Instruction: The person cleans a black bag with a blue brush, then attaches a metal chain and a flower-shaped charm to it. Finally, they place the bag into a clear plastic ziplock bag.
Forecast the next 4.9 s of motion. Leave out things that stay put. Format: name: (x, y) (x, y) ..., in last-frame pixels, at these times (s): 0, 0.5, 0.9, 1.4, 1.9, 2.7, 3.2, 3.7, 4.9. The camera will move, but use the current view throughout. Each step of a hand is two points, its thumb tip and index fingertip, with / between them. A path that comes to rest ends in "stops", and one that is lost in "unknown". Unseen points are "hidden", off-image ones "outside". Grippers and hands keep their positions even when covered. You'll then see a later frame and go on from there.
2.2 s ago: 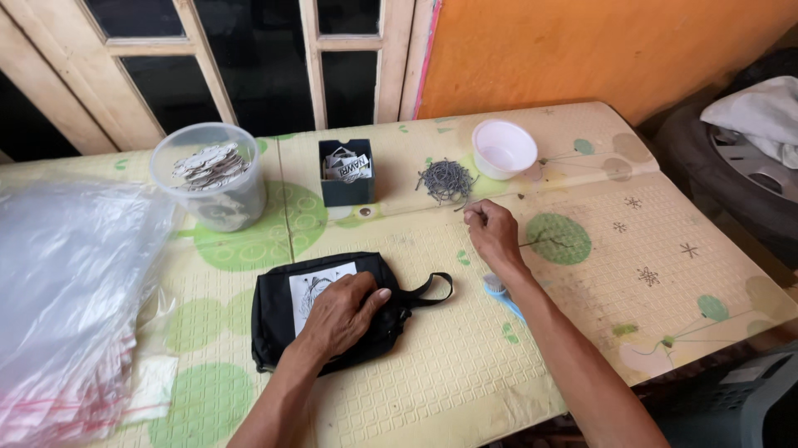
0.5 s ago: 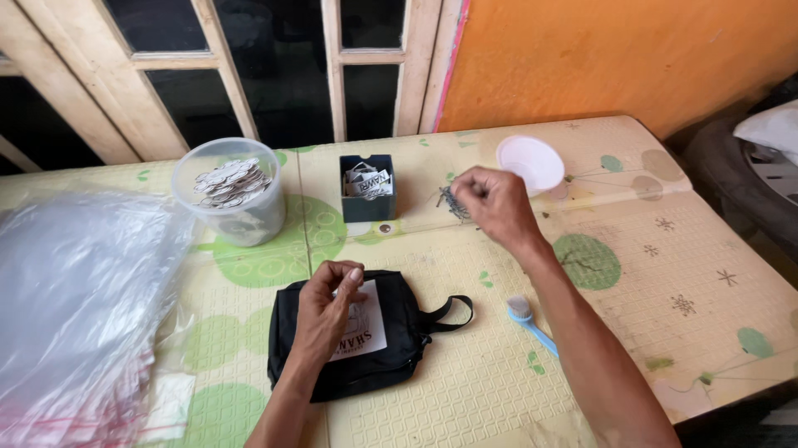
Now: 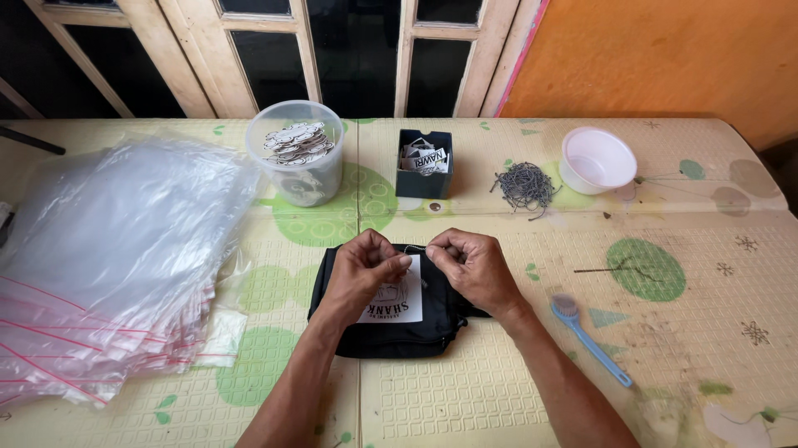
short metal ball chain: (416, 248) (408, 262) (413, 252) (411, 253) (409, 251) (413, 257) (409, 265) (411, 260) (433, 290)
left hand: (408, 259)/(394, 258) (400, 247)/(382, 250) (411, 250)/(394, 251) (411, 246)/(393, 249) (409, 246)/(393, 250) (416, 260)/(394, 250) (405, 261)/(387, 251) (402, 254)/(385, 246) (428, 281)/(417, 271)
right hand: (432, 248)/(425, 254) (412, 268)/(405, 274) (416, 252)/(411, 251) (406, 258)/(415, 254) (406, 254)/(413, 252) (413, 262)/(413, 256) (406, 273)/(411, 251) (417, 257)/(412, 260) (439, 291)/(437, 291)

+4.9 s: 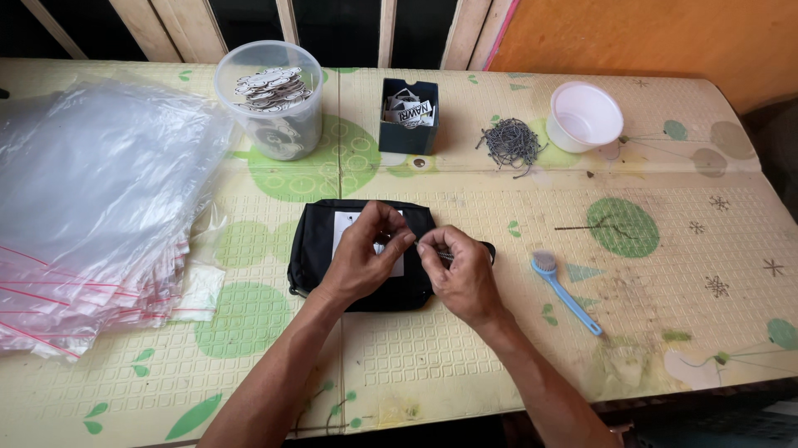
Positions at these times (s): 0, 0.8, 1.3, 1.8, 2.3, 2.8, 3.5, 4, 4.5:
short metal ball chain: (416, 244) (434, 301) (433, 301) (430, 292) (425, 294) (425, 296) (425, 300) (421, 306) (424, 300)
left hand: (411, 235)/(400, 225) (420, 309)/(412, 302) (418, 303)/(414, 296) (418, 292)/(415, 276) (418, 289)/(408, 280) (413, 296)/(417, 287) (414, 299)/(415, 289) (409, 295)/(408, 293) (405, 294)/(408, 292)
right hand: (422, 245)/(420, 245) (445, 301)/(445, 307) (444, 303)/(441, 302) (439, 289)/(437, 297) (431, 295)/(433, 301) (429, 298)/(432, 301) (428, 300)/(432, 303) (421, 311)/(432, 294) (432, 306)/(427, 292)

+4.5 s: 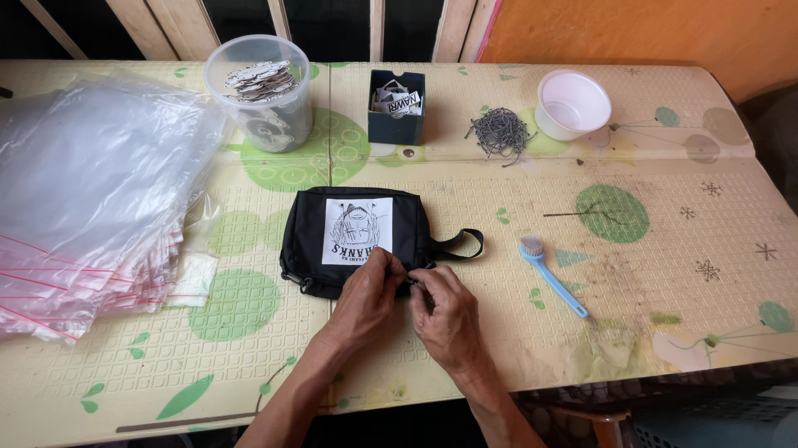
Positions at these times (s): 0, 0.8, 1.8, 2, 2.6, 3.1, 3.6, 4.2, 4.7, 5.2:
right hand: (417, 286)/(412, 272) (409, 278)/(403, 275) (409, 272)/(403, 275) (408, 275)/(403, 274) (415, 270)/(405, 270) (403, 276)/(399, 270) stops

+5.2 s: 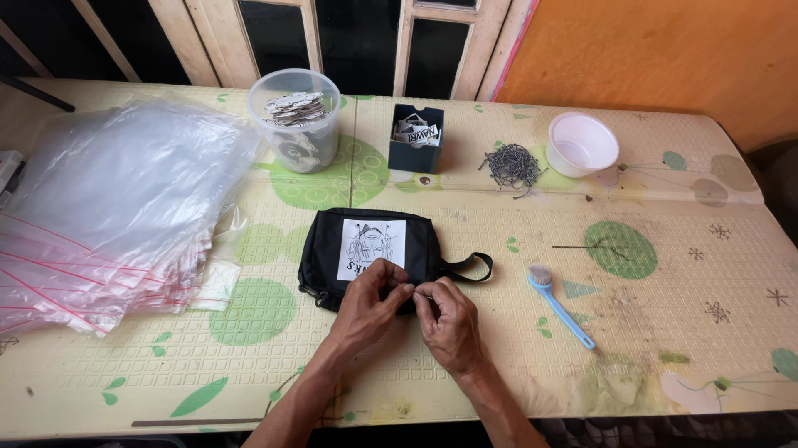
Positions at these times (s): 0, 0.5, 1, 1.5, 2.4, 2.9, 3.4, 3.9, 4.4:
brown and white flower-shaped charm: hidden hidden hidden (285, 73) (372, 264) (396, 284) (408, 286) (412, 287) (418, 292)
left hand: (409, 286)/(402, 284) (370, 210)/(372, 206) (279, 117)/(289, 102) (262, 64)/(261, 46) (350, 288)/(362, 256) (393, 288)/(385, 289) (400, 294)/(398, 295) (404, 295)/(405, 296) (420, 304)/(413, 301)

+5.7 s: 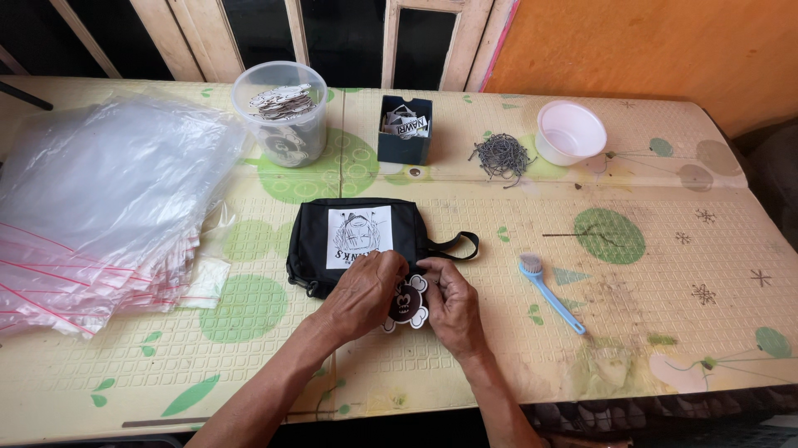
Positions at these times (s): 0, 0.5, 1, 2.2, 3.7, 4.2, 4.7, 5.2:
short metal ball chain: (419, 270) (417, 283) (418, 283) (398, 277) (419, 285) (413, 286) (410, 288) (412, 282)
brown and white flower-shaped charm: (405, 304) (404, 308) (411, 297) (392, 270) (400, 266) stops
left hand: (394, 281)/(400, 274) (399, 281)/(405, 282) (408, 284)/(408, 286) (400, 288)/(402, 257) (406, 280)/(408, 276) stops
right hand: (428, 282)/(414, 268) (422, 291)/(408, 282) (415, 284)/(410, 283) (402, 276)/(399, 278) (440, 275)/(434, 275) (418, 290)/(413, 286) (414, 289)/(412, 287) (418, 284)/(418, 280)

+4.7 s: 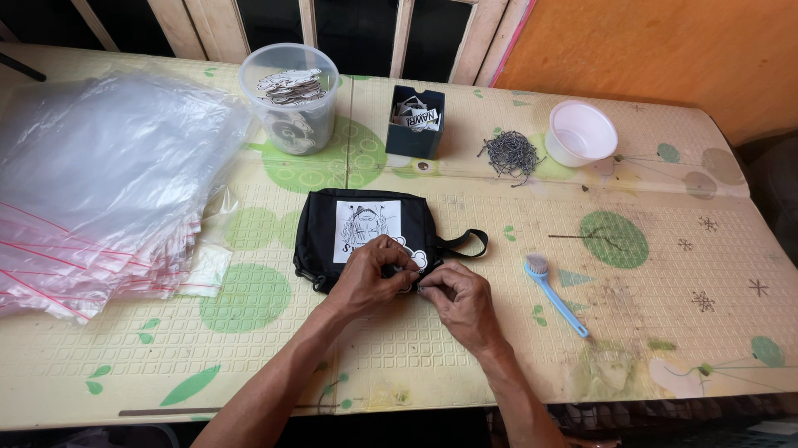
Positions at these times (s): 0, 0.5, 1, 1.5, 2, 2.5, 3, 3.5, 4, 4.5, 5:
right hand: (421, 286)/(419, 285) (425, 281)/(424, 277) (420, 274)/(420, 271) (425, 274)/(424, 273) (424, 275)/(423, 274) (416, 282)/(435, 268) (414, 282)/(422, 269) (412, 282)/(416, 276) (412, 281)/(416, 275) (416, 293)/(428, 283) (424, 304)/(419, 295)

